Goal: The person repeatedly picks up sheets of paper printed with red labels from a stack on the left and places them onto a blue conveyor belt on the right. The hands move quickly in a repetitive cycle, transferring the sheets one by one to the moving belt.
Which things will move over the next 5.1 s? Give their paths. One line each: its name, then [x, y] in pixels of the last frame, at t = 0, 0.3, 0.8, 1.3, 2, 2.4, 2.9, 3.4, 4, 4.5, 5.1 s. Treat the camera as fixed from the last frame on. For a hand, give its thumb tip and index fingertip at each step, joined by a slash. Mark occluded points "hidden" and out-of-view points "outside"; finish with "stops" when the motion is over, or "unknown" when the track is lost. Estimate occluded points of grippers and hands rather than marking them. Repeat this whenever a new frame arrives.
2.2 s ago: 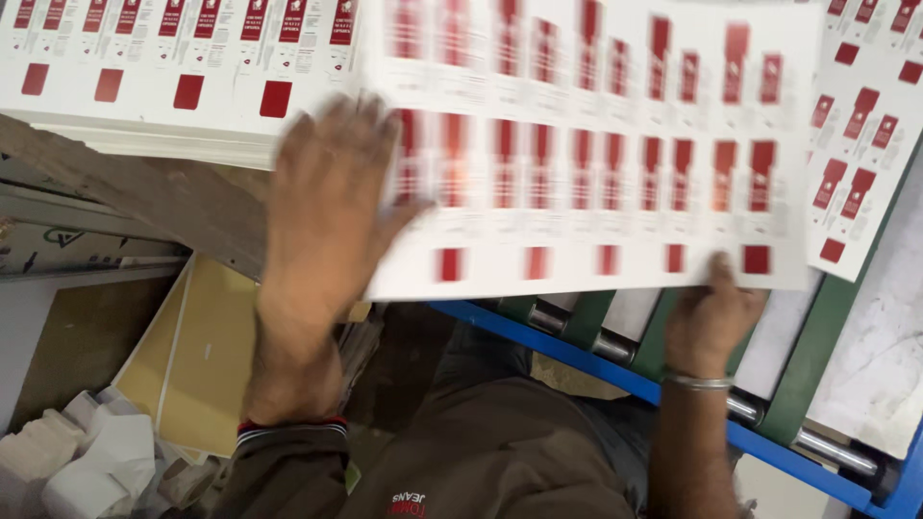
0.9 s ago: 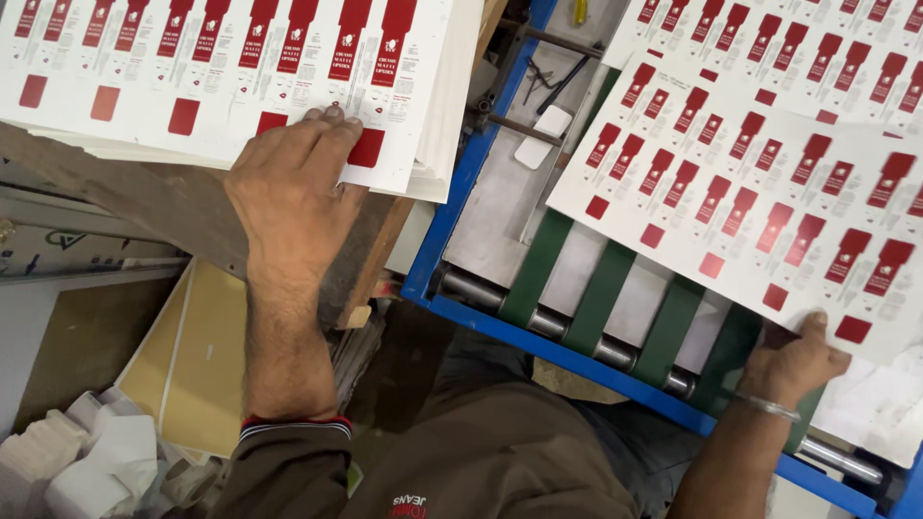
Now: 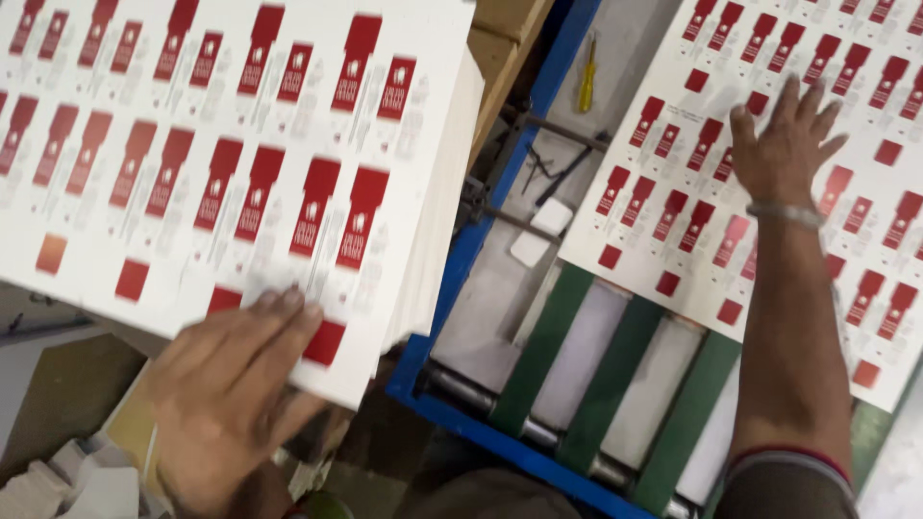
white sheet with red labels: [764, 231] [761, 200] [776, 164] [796, 124] [847, 117] [847, 117] [847, 117] hidden hidden hidden hidden
white sheet with red labels: [195, 151] [231, 128] [246, 134] [230, 148] [437, 322] [787, 225] [777, 191] [860, 300] [860, 300] [860, 300] hidden
white sheet with red labels: hidden hidden hidden hidden [120, 226] [176, 229] [184, 241] [416, 266] [751, 256] [757, 216] [824, 149]
white sheet with red labels: hidden hidden hidden hidden hidden hidden hidden [85, 220] [170, 209] [175, 204] [455, 289]
left hand: [339, 379]/[309, 313] [328, 387]/[304, 328] [320, 393]/[294, 334] [322, 389]/[289, 332] [515, 489]/[508, 421] [309, 349]/[300, 306] [287, 381]/[286, 324] [510, 437]/[518, 373] [310, 338]/[310, 309] [315, 358]/[307, 310] [471, 444]/[461, 377]
right hand: [735, 113]/[798, 80] [712, 73]/[755, 45] [706, 177]/[765, 145] [695, 202]/[752, 171] [607, 346]/[612, 312] [864, 329]/[903, 320] [838, 295]/[819, 281] [602, 364]/[606, 313] [824, 366]/[861, 349] [822, 344]/[813, 326] [643, 351]/[656, 312]

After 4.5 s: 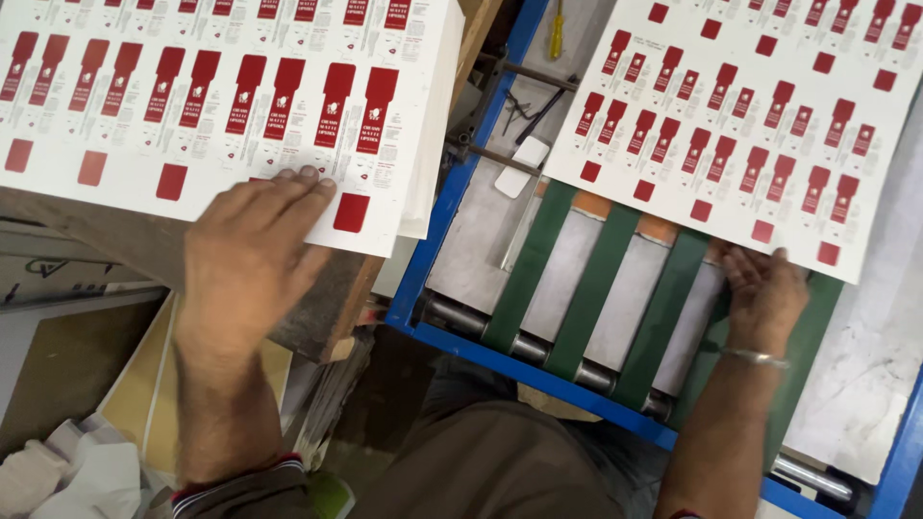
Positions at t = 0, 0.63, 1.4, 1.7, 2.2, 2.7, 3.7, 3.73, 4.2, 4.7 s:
white sheet with red labels: [721, 144] [768, 38] [768, 38] [768, 38] [768, 38] hidden hidden hidden hidden hidden
white sheet with red labels: [202, 65] [456, 142] [711, 201] [713, 175] [773, 49] [773, 49] [773, 49] [773, 49] [773, 49] hidden
white sheet with red labels: hidden [128, 70] [207, 70] [198, 73] [200, 75] [450, 122] [716, 182] [717, 179] [757, 73] [757, 73]
white sheet with red labels: hidden hidden hidden hidden hidden [106, 93] [207, 82] [206, 82] [296, 131] [690, 170]
white sheet with red labels: hidden hidden hidden hidden hidden hidden hidden hidden outside [172, 83]
left hand: [326, 237]/[319, 186] [473, 304]/[462, 235] [338, 221]/[338, 184] [338, 223]/[334, 187] [318, 241]/[318, 193] [533, 333]/[539, 271] [336, 211]/[346, 177] [335, 212]/[345, 178] [439, 284]/[454, 230] [387, 223]/[340, 143]
right hand: [783, 253]/[775, 242] [623, 245]/[633, 214] [786, 298]/[813, 275] [793, 276]/[802, 258] [768, 272]/[762, 262] [609, 273]/[614, 233] [791, 286]/[798, 267] [789, 285]/[790, 268] [609, 315]/[598, 269] [770, 288]/[803, 268]

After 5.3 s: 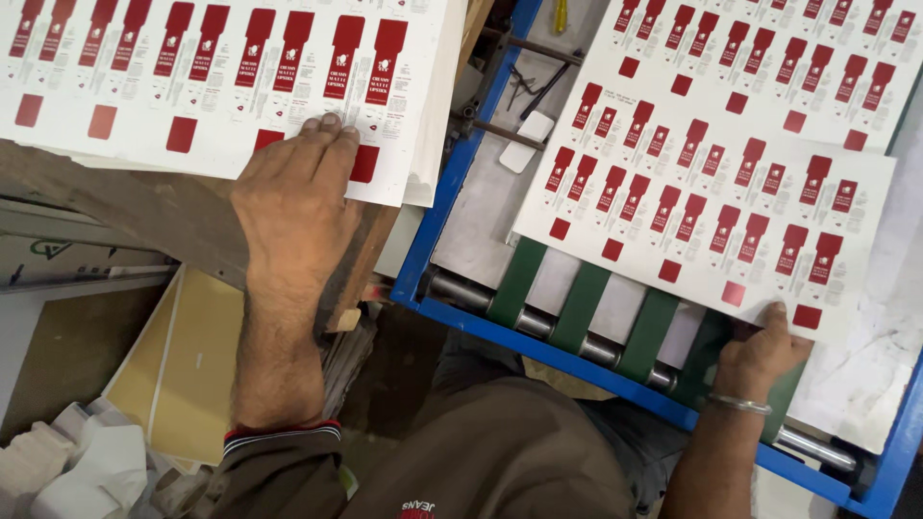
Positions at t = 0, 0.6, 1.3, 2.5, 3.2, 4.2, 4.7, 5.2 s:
white sheet with red labels: [704, 199] [772, 42] [772, 42] [772, 42] hidden hidden hidden hidden
white sheet with red labels: [209, 36] [185, 33] [730, 168] outside stops
white sheet with red labels: hidden hidden [174, 34] [196, 31] [605, 150] [720, 217] [721, 158] [736, 115]
white sheet with red labels: hidden hidden hidden hidden [211, 21] [213, 28] [207, 12] outside
left hand: [340, 168]/[346, 134] [276, 156]/[281, 117] [376, 177]/[325, 102] [277, 165]/[275, 117] [450, 233]/[421, 157] [343, 153]/[340, 124] [345, 154]/[339, 114] [353, 167]/[348, 123]
right hand: [776, 303]/[801, 281] [726, 290]/[723, 276] [791, 280]/[813, 284] [709, 300]/[698, 291] [710, 266]/[744, 236] [773, 312]/[800, 298] [783, 246]/[805, 231] [766, 121]/[790, 117]

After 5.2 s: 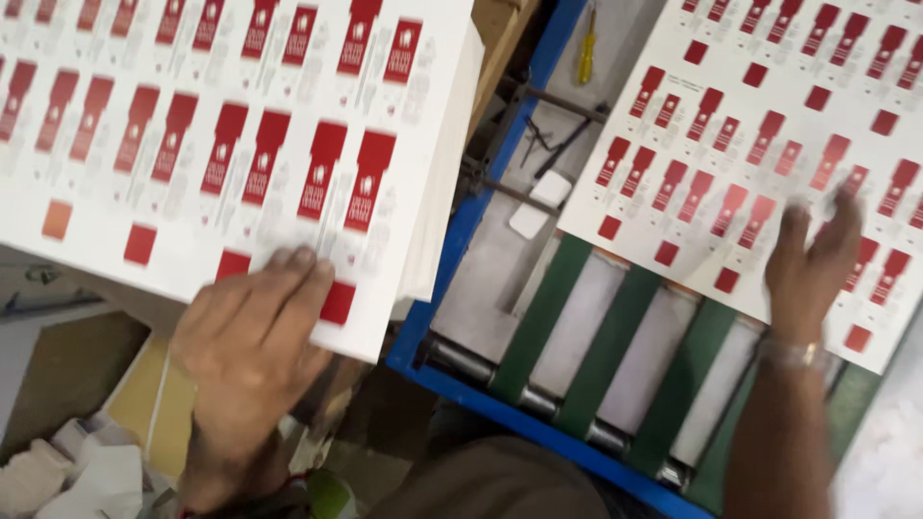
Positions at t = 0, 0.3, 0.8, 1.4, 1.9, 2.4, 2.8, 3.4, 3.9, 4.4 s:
white sheet with red labels: [757, 202] [774, 180] [778, 127] [899, 165] [899, 165] [899, 165] [899, 165] hidden hidden hidden
white sheet with red labels: [202, 108] [233, 90] [244, 76] [425, 188] [761, 220] [756, 190] [826, 81] stops
white sheet with red labels: hidden hidden hidden [75, 135] [182, 141] [187, 154] [253, 163] [784, 297] [763, 339] [871, 340]
white sheet with red labels: hidden hidden hidden hidden hidden hidden outside [149, 146] [169, 151] [162, 140]
left hand: [326, 307]/[320, 267] [321, 350]/[310, 301] [331, 333]/[317, 288] [517, 374]/[513, 314] [315, 293]/[307, 255] [311, 297]/[310, 268] [338, 328]/[349, 283] [349, 301]/[299, 231] [325, 287]/[305, 255] [265, 290]/[264, 245]
right hand: [790, 211]/[817, 207] [778, 45]/[838, 22] [738, 134]/[793, 100] [582, 308]/[574, 284] [821, 325]/[833, 314] [839, 299]/[839, 281] [668, 361]/[645, 315] [800, 332]/[826, 317] [813, 350]/[832, 326] [764, 334]/[746, 324]

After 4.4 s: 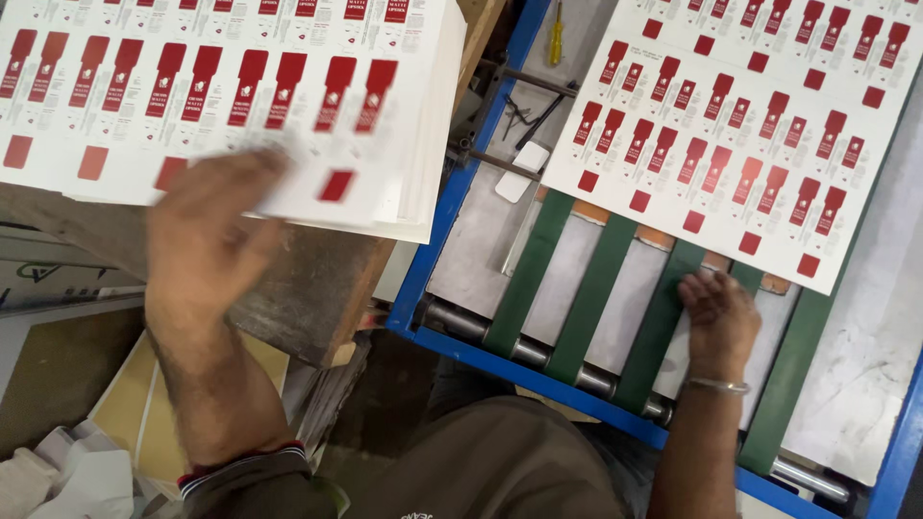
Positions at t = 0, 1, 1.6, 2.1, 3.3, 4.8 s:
white sheet with red labels: [202, 58] [719, 228] [719, 188] stops
white sheet with red labels: hidden [205, 60] [202, 69] [389, 165] [702, 224] [762, 95]
white sheet with red labels: hidden hidden hidden [91, 63] [208, 57] [715, 252]
left hand: [287, 202]/[287, 157] [351, 202]/[339, 162] [328, 221]/[322, 170] [501, 324]/[511, 267] [354, 201]/[343, 168] [346, 194]/[321, 147]
right hand: [736, 276]/[720, 270] [772, 321]/[789, 304] [740, 302]/[731, 289] [572, 309]/[569, 257] [784, 321]/[798, 296] [768, 348]/[783, 338]

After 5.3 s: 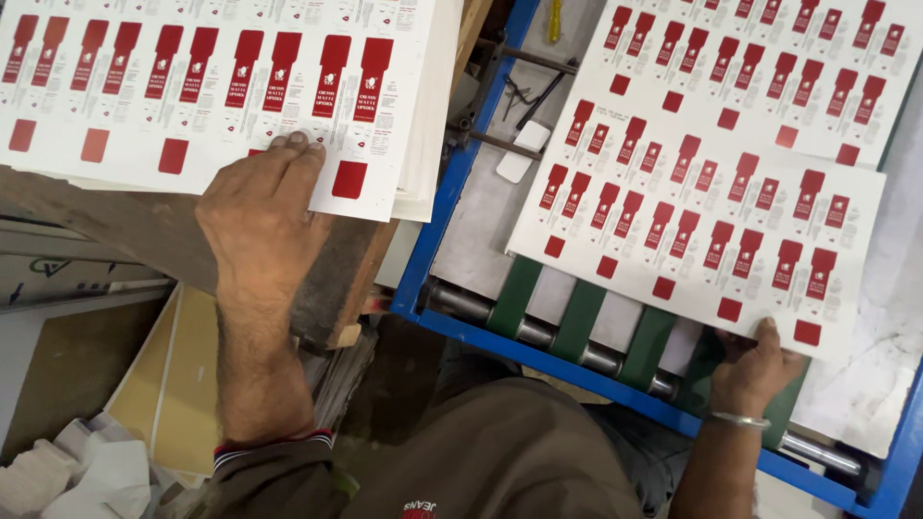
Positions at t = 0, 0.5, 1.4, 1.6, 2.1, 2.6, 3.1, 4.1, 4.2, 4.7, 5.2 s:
white sheet with red labels: [699, 223] [717, 63] [717, 63] [717, 63] [717, 63] [717, 63] [717, 63] hidden hidden hidden hidden
white sheet with red labels: [199, 46] [189, 45] [685, 180] [694, 234] [689, 220] [741, 59] stops
white sheet with red labels: hidden hidden [178, 49] [190, 51] [194, 57] [177, 52] [429, 122] [692, 231] [692, 225] [696, 184] [696, 184]
white sheet with red labels: hidden hidden hidden hidden hidden hidden [87, 55] [195, 49] [194, 47] [187, 54] [473, 139]
left hand: [337, 185]/[314, 149] [280, 191]/[279, 140] [348, 191]/[315, 129] [334, 185]/[319, 145] [338, 187]/[323, 150] [253, 172]/[254, 129] [503, 312]/[503, 251] [314, 184]/[316, 147] [317, 182]/[321, 145] [258, 169]/[266, 130] [503, 299]/[495, 229]
right hand: [768, 319]/[784, 298] [717, 308]/[705, 297] [780, 278]/[812, 264] [786, 326]/[811, 320] [779, 317]/[799, 297] [713, 305]/[705, 293] [593, 259]/[600, 223] [760, 328]/[779, 306] [760, 320]/[772, 300] [708, 307]/[698, 292] [636, 257]/[649, 222]

